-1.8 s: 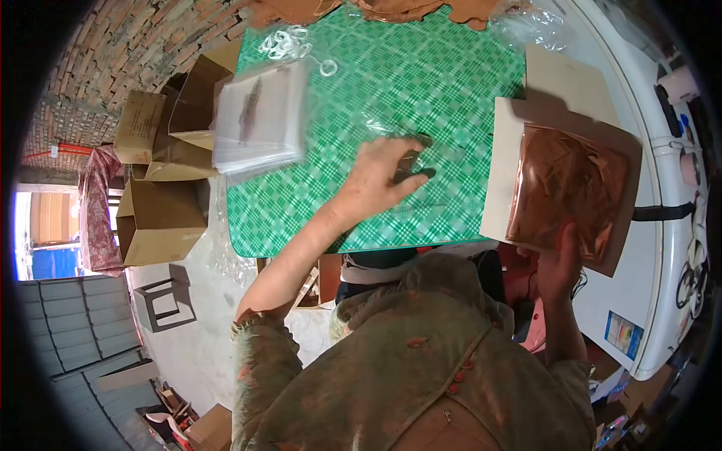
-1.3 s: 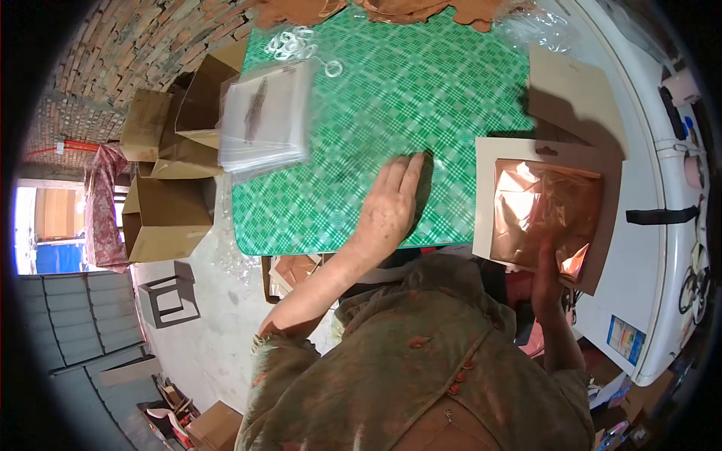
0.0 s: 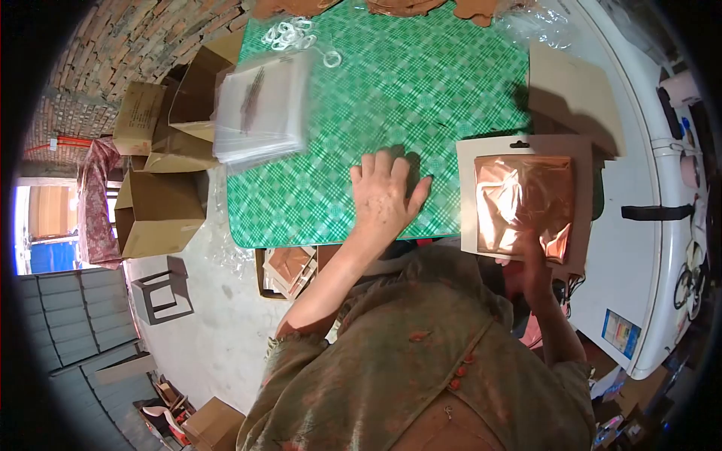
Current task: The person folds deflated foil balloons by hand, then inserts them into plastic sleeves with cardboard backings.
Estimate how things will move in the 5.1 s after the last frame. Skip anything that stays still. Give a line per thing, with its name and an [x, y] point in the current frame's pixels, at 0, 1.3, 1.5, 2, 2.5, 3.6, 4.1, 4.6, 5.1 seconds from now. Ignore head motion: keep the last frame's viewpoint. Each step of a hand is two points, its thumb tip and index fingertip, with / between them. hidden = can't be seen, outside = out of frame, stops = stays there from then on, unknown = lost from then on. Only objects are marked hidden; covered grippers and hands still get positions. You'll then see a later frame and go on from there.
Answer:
folded copper foil balloon on cardboard backing: [523, 205] [465, 198] [463, 200] [463, 200] [459, 199] [460, 197] [454, 197] [445, 173] [410, 194]
clear plastic sleeve with printed warning: [387, 161] [395, 155] [399, 154] [399, 156] [399, 156] [401, 156] [402, 157] hidden hidden
left hand: [424, 180]/[407, 167] [419, 165]/[409, 168] [418, 155]/[407, 158] [420, 157]/[410, 159] [423, 145]/[412, 147] [434, 152]/[425, 152] [438, 158]/[431, 149] [399, 137]/[379, 113] [367, 210]/[350, 190]
right hand: [526, 235]/[506, 232] [477, 224]/[472, 211] [475, 221]/[469, 219] [477, 213]/[473, 233] [475, 206]/[476, 233] [478, 205]/[481, 233] [464, 211]/[453, 237] [453, 190]/[434, 203] [420, 246]/[413, 250]

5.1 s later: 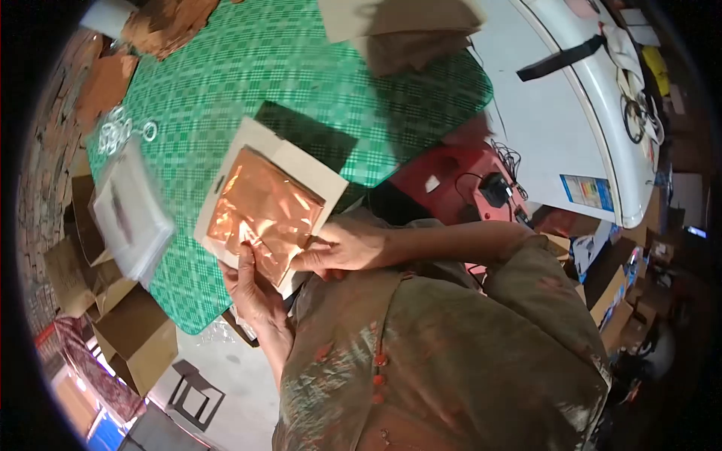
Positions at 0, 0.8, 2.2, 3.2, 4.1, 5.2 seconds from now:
folded copper foil balloon on cardboard backing: [266, 212] [245, 211] [249, 211] [215, 221] [250, 216] [244, 206]
left hand: [245, 248]/[226, 238] [225, 248]/[210, 240] [230, 249]/[209, 241] [202, 253]/[185, 236] [220, 254]/[210, 235] [224, 244]/[211, 232]
right hand: [290, 264]/[296, 264] [476, 316]/[475, 311] [465, 227]/[461, 204] [486, 194]/[485, 170] [277, 173]/[272, 169] outside

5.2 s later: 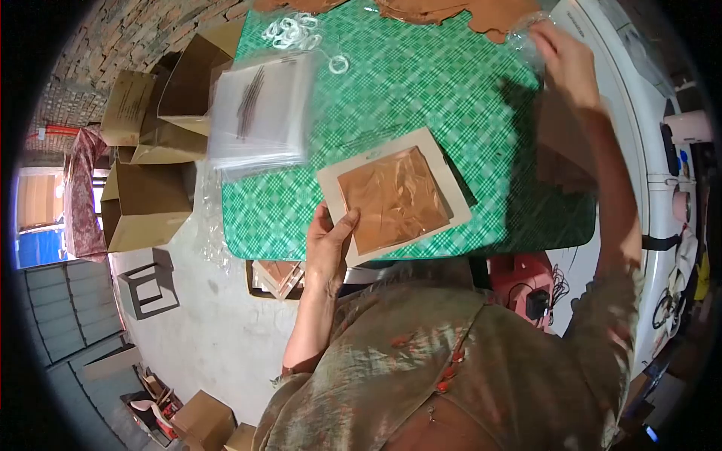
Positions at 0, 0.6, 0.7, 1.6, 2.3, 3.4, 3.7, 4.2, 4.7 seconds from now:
folded copper foil balloon on cardboard backing: [394, 198] [397, 212] [397, 217] [404, 285] [397, 271] [402, 275] [401, 273] [402, 272] [399, 248]
clear plastic sleeve with printed warning: [381, 169] [381, 169] [381, 169] [401, 243] [397, 233] [402, 242] [402, 240] [404, 250] [402, 226]
left hand: [355, 214]/[344, 194] [361, 225]/[350, 204] [358, 230]/[348, 208] [354, 306]/[363, 307] [358, 311]/[358, 282] [365, 306]/[371, 293] [361, 308]/[363, 285] [362, 315]/[365, 284] [361, 284]/[362, 268]
right hand: [535, 36]/[531, 25] [455, 216]/[451, 198] [461, 208]/[463, 188] [454, 263]/[450, 275] [457, 270]/[466, 282] [454, 273]/[451, 286] [453, 275]/[451, 281] [452, 280]/[443, 277] [452, 273]/[441, 258]

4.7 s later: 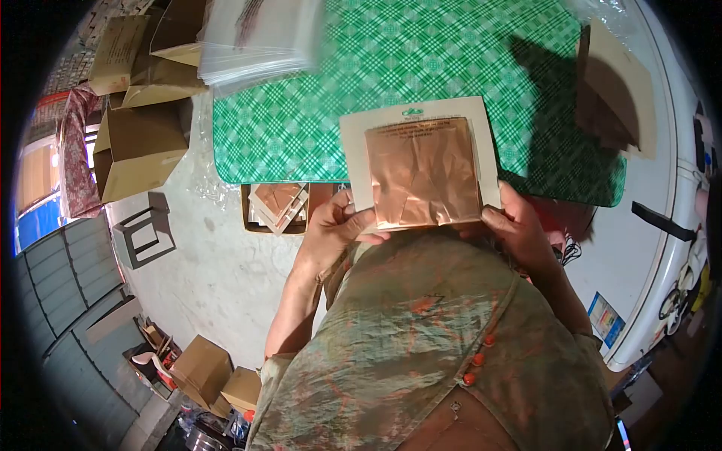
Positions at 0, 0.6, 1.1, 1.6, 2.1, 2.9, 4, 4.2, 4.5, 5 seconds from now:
folded copper foil balloon on cardboard backing: [422, 171] [424, 135] [425, 135] [423, 144] [419, 133] [422, 113] [417, 99] stops
clear plastic sleeve with printed warning: [421, 151] [423, 125] [425, 126] [422, 138] [419, 131] [422, 113] [417, 102] stops
left hand: [373, 212]/[375, 194] [377, 190]/[376, 175] [389, 203]/[379, 165] [384, 205]/[385, 196] [378, 191]/[384, 185] [438, 173]/[454, 133] [438, 163]/[454, 127] [435, 163]/[452, 124] [432, 160]/[455, 114] [437, 158]/[456, 107]
right hand: [483, 207]/[470, 189] [490, 174]/[478, 180] [482, 185]/[474, 170] [477, 197]/[470, 188] [472, 192]/[473, 182] [456, 191]/[456, 170] [457, 186]/[454, 163] [460, 186]/[453, 167] [453, 186]/[448, 169] [451, 184]/[447, 167]

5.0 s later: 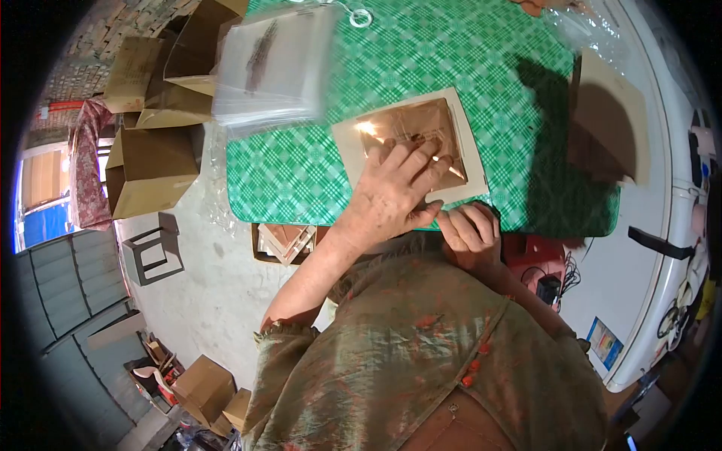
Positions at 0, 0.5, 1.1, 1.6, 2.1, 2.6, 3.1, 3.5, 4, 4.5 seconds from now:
left hand: [431, 205]/[448, 158] [432, 202]/[449, 160] [430, 197]/[440, 158] [401, 203]/[396, 164] [388, 197]/[383, 163] [359, 167]/[353, 131] [359, 166]/[357, 130] [356, 164]/[350, 126] [360, 159]/[358, 134] [358, 162]/[360, 133]
right hand: [446, 227]/[441, 213] [445, 229]/[442, 214] [446, 226]/[440, 213] [455, 225]/[449, 205] [470, 197]/[470, 169] [467, 153]/[453, 123] [440, 142]/[423, 106] [381, 128]/[358, 104] [464, 177]/[451, 142] [463, 176]/[466, 142]

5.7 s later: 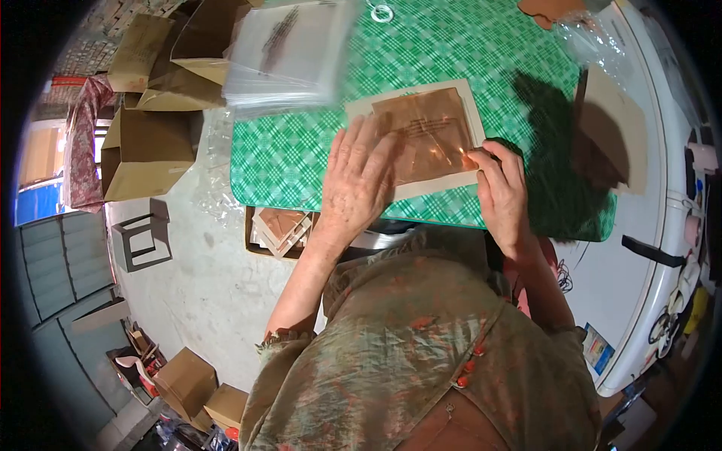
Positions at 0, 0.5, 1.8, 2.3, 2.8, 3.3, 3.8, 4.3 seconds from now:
folded copper foil balloon on cardboard backing: [421, 136] [443, 125] stops
clear plastic sleeve with printed warning: [421, 140] [442, 128] stops
thin clear adhesive liner strip: hidden hidden hidden hidden hidden [477, 191] [487, 296] hidden
left hand: [394, 167]/[394, 134] [444, 215]/[448, 161] [478, 172]/[494, 136] [480, 169]/[495, 132] [480, 173]/[495, 136] [480, 175]/[496, 138] [481, 186]/[502, 141] [389, 224]/[405, 205]
right hand: [484, 175]/[475, 155] [493, 226]/[494, 201] [490, 222]/[499, 193] [502, 214]/[504, 190] [505, 219]/[505, 208] [495, 211]/[499, 206] [506, 288]/[511, 279] [504, 242]/[508, 201]

